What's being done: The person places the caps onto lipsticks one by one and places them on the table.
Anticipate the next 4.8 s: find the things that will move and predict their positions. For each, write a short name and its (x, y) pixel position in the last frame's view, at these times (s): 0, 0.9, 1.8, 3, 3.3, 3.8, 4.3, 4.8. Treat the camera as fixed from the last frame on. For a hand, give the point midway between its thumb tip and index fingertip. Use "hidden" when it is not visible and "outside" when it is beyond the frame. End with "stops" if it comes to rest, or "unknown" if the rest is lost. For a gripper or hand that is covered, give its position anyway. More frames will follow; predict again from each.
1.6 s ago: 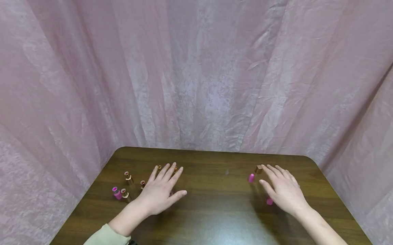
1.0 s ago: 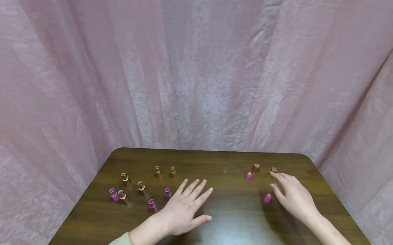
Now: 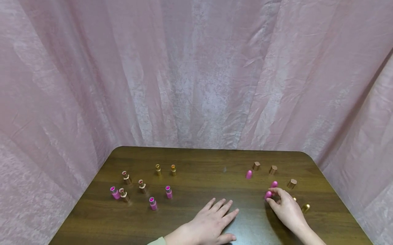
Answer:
pink lipstick cap: (268, 195) (264, 195) (257, 197) (255, 199) (254, 197) (253, 189) (247, 188) (240, 184)
pink lipstick tube: (153, 203) (153, 203) (153, 203) (156, 207) (167, 209) (189, 203) (202, 196) (211, 188)
left hand: (235, 222) (229, 214) (150, 199) (155, 208) (165, 211) (187, 205) (201, 197) (208, 189)
right hand: (265, 194) (260, 194) (253, 195) (251, 197) (251, 195) (251, 187) (243, 186) (237, 182)

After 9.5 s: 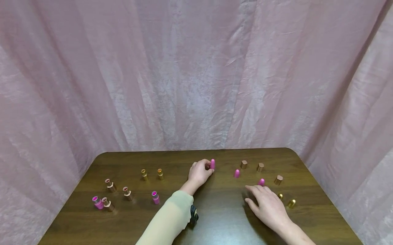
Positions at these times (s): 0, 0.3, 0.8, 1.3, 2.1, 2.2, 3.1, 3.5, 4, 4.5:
pink lipstick cap: (262, 182) (262, 182) (262, 182) (261, 182) (261, 181) (259, 180) (235, 182) (232, 184) stops
left hand: (210, 167) (209, 167) (207, 178) (207, 206) (202, 213) (201, 213) (180, 203) (152, 194) (156, 197) (159, 197)
right hand: (243, 193) (248, 189) (258, 179) (259, 181) (257, 182) (254, 180) (232, 181) (229, 182) (228, 184) (227, 185)

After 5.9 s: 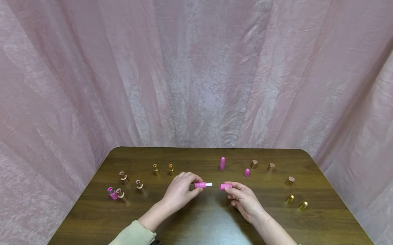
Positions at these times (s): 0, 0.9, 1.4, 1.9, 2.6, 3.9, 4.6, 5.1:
pink lipstick cap: (226, 186) (217, 188) (216, 189) (216, 189) (211, 181) (211, 162) stops
pink lipstick tube: (203, 185) (206, 187) (206, 188) (206, 190) (206, 185) (210, 167) stops
left hand: (201, 185) (207, 188) (208, 189) (207, 190) (205, 186) (209, 167) (201, 175) (199, 192)
right hand: (222, 186) (214, 188) (213, 188) (212, 188) (223, 184) (243, 192) (250, 175) (245, 170)

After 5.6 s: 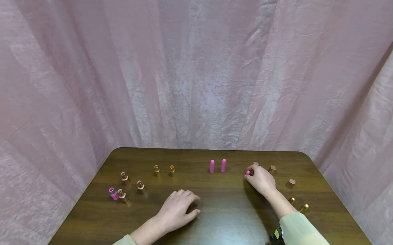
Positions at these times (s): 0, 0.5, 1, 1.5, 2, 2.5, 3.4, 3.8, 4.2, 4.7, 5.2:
pink lipstick cap: (247, 174) (248, 171) (249, 176) (248, 177) (247, 178) (247, 178) (246, 178) (246, 179) (244, 180) (235, 182) (230, 183)
pink lipstick tube: (114, 194) (114, 194) (114, 194) (114, 194) (114, 194) (114, 194) (107, 186) (134, 180) (175, 185) (202, 184) (209, 183)
left hand: (198, 204) (195, 205) (178, 196) (114, 175) (109, 192) (114, 195) (108, 189) (133, 183) (171, 187) (198, 185) (205, 184)
right hand: (245, 172) (245, 169) (247, 174) (245, 176) (245, 176) (244, 177) (244, 177) (243, 177) (241, 178) (232, 181) (227, 182)

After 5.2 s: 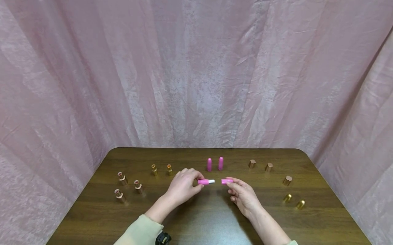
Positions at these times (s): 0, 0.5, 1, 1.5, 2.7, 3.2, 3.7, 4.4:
pink lipstick cap: (227, 181) (223, 183) (221, 184) (220, 185) (221, 186) (221, 186) (220, 185) (212, 183)
left hand: (202, 183) (204, 184) (208, 185) (209, 185) (210, 185) (210, 185) (210, 185) (205, 186)
right hand: (224, 180) (220, 182) (218, 183) (217, 183) (217, 184) (217, 185) (217, 184) (214, 183)

